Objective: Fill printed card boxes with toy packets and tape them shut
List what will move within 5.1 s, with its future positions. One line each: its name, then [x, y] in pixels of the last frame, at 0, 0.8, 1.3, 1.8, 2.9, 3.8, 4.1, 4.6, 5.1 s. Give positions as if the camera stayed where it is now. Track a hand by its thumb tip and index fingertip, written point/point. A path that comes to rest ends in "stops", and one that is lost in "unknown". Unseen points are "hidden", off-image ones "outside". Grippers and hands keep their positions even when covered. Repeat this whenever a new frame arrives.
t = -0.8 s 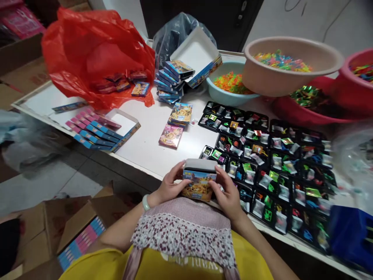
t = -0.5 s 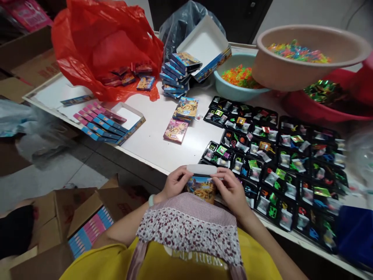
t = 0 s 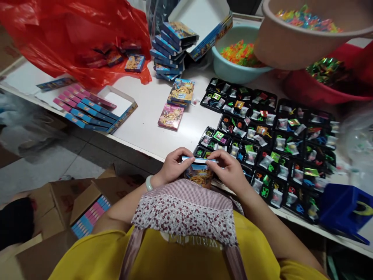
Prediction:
blue and yellow printed card box: [199, 172] [211, 172] hidden hidden [179, 89] [182, 86] stops
blue and yellow printed card box: [135, 63] [135, 63] [135, 63] [135, 63] [135, 63] [129, 59] [142, 70] [160, 136] [159, 134]
black tray of toy packets: [201, 153] [201, 153] [201, 153] [201, 153] [201, 153] [201, 153] [201, 153] [201, 153] [204, 162]
left hand: [193, 159]/[192, 160] [197, 163]/[201, 160] unknown
right hand: [207, 162]/[208, 162] [314, 192]/[310, 184] [371, 229]/[358, 229] [328, 219]/[324, 223] [182, 91]/[185, 86] unknown

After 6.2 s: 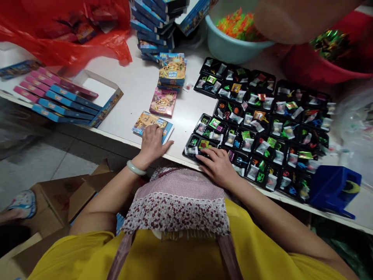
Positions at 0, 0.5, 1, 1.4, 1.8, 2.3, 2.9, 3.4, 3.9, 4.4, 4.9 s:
blue and yellow printed card box: [153, 127] [154, 127] [156, 129] [159, 132] [158, 131] [159, 131] [161, 130] [159, 132] [163, 133] [190, 142] [196, 146]
black tray of toy packets: [199, 149] [199, 149] [196, 149] [183, 144] [179, 141] [178, 141] [183, 143] [181, 143] [185, 143] hidden hidden
left hand: [171, 141]/[164, 133] [169, 140]/[165, 135] [167, 138]/[163, 143] [167, 136]/[162, 140] [169, 136]/[165, 140] [171, 137]/[167, 141] [174, 138]/[169, 142] [174, 138]/[170, 142] [179, 140]/[175, 145] [180, 131]/[181, 130] [185, 138]/[185, 134]
right hand: [201, 163]/[197, 155] [196, 160]/[193, 146] [193, 160]/[186, 150] [184, 156]/[176, 145] [178, 151]/[172, 140] [173, 152]/[170, 142] [208, 148]/[204, 147] [190, 148]/[186, 149] [185, 152]/[179, 150] [200, 139]/[195, 127] [211, 138]/[208, 137]

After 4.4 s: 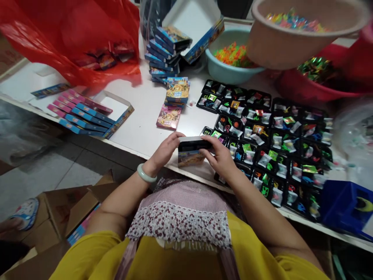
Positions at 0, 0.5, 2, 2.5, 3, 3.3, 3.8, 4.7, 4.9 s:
blue and yellow printed card box: [193, 152] [197, 157] hidden hidden [201, 157] [204, 160] [196, 154] [173, 91] [173, 91]
left hand: [184, 143]/[185, 142] [188, 149]/[189, 146] unknown
right hand: [202, 150]/[198, 139] [212, 150]/[210, 149] outside/[367, 220] outside/[361, 230] [347, 226]/[342, 233] [230, 172]/[223, 163] [202, 148]/[203, 132] [195, 137]/[191, 135] [193, 138]/[188, 136]

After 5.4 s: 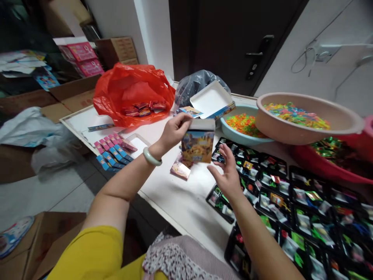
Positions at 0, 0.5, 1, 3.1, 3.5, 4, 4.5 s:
blue and yellow printed card box: [198, 144] [195, 209] [198, 221] hidden [205, 224] [172, 165] [193, 147]
blue and yellow printed card box: hidden [196, 135] [196, 135] [196, 135] [196, 135] [196, 135] [223, 123]
left hand: [190, 121]/[192, 122] [186, 205]/[189, 192] [193, 211]/[194, 206] unknown
right hand: [209, 167]/[220, 148] [207, 208]/[207, 197] [207, 216]/[210, 215] outside [205, 220]/[203, 200] [201, 166]/[201, 157] [243, 121]/[242, 123]

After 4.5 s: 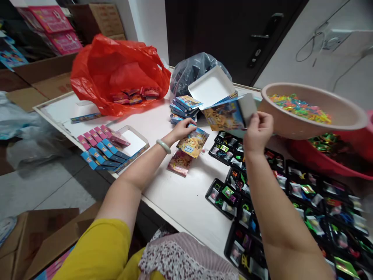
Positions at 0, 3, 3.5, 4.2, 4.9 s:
blue and yellow printed card box: [193, 142] [195, 128] stops
blue and yellow printed card box: [226, 116] hidden hidden [204, 224] [200, 218]
right hand: [252, 114]/[250, 116] outside outside [243, 279]/[238, 267] [207, 215]/[212, 197]

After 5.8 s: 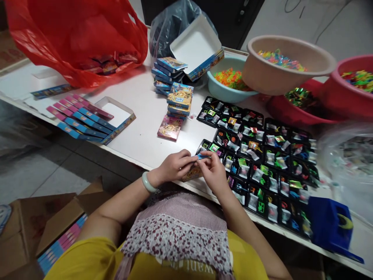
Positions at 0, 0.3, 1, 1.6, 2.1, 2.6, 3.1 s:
blue and yellow printed card box: [195, 167] [194, 168] [196, 167] [197, 167] [196, 165] [196, 165] [181, 105]
left hand: [190, 164]/[201, 158] [191, 164]/[199, 157] [194, 170]/[204, 159] [193, 167]/[203, 154] [191, 166]/[202, 154] [191, 163]/[198, 154] [177, 91]/[182, 88]
right hand: [197, 160]/[200, 155] [201, 164]/[204, 158] [202, 160]/[205, 160] [199, 161]/[204, 159] [199, 159]/[203, 159] [198, 157]/[206, 151] [192, 110]/[195, 105]

